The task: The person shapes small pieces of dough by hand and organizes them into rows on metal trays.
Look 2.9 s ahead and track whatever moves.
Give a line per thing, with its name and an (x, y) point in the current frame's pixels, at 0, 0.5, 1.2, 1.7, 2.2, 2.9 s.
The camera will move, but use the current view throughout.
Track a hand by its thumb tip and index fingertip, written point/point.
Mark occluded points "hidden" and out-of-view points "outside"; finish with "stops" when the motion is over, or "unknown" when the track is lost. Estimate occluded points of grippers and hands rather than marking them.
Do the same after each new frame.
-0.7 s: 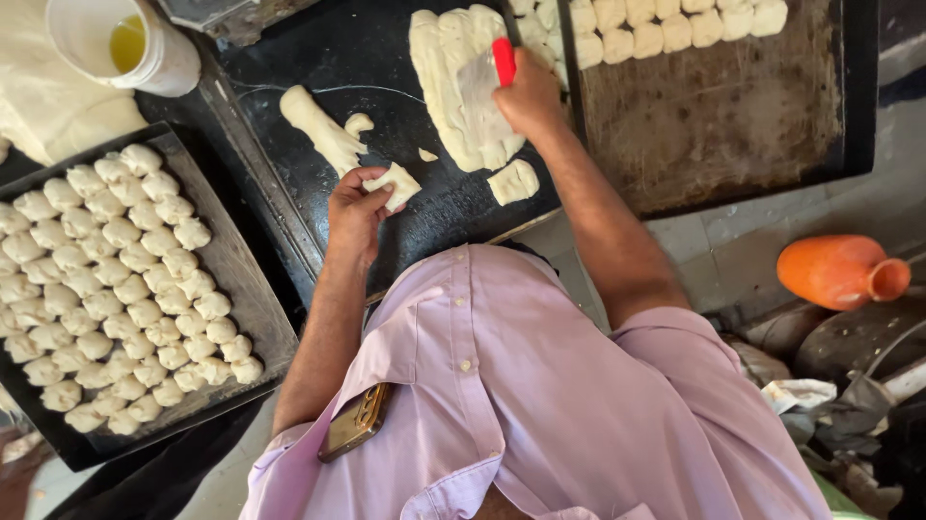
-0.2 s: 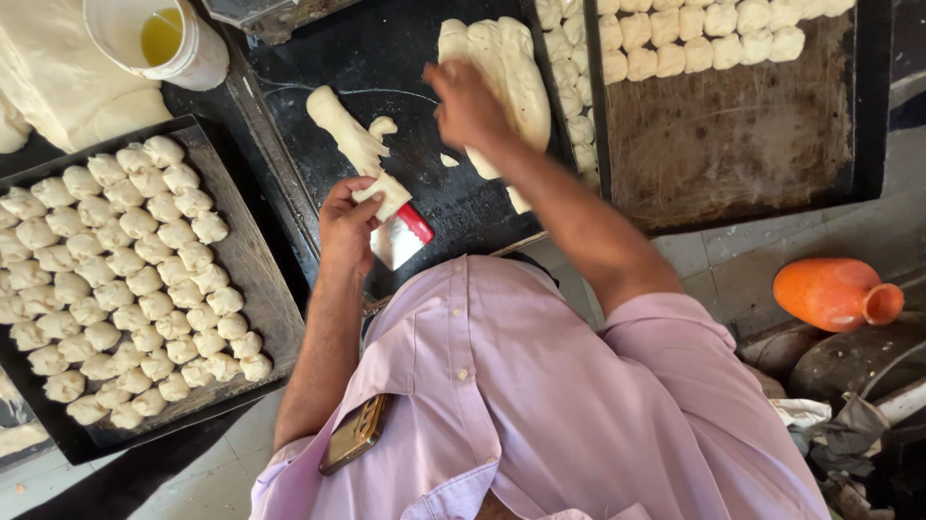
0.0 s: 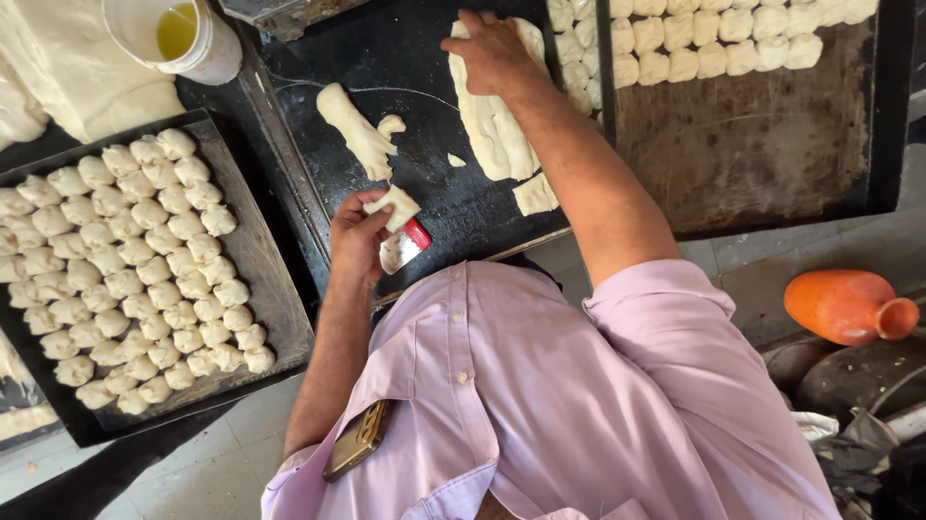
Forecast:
small flat dough piece: (394, 207) (462, 197) (403, 176) (375, 203) (396, 209) (435, 182)
wide long dough strip: (489, 104) (472, 134) (422, 96) (377, 107) stops
narrower long dough strip: (532, 61) (532, 61) (472, 92) (447, 105) (478, 95) (449, 94)
left hand: (388, 206)/(385, 193) (479, 174)/(459, 143) (424, 152)/(426, 141) (386, 175)/(387, 180) (403, 182)/(403, 195) (431, 189)/(423, 168)
right hand: (479, 68)/(445, 39) (488, 107)/(465, 95) (427, 27)/(418, 14) (469, 130)/(482, 83) (461, 66)/(488, 31) (470, 159)/(466, 149)

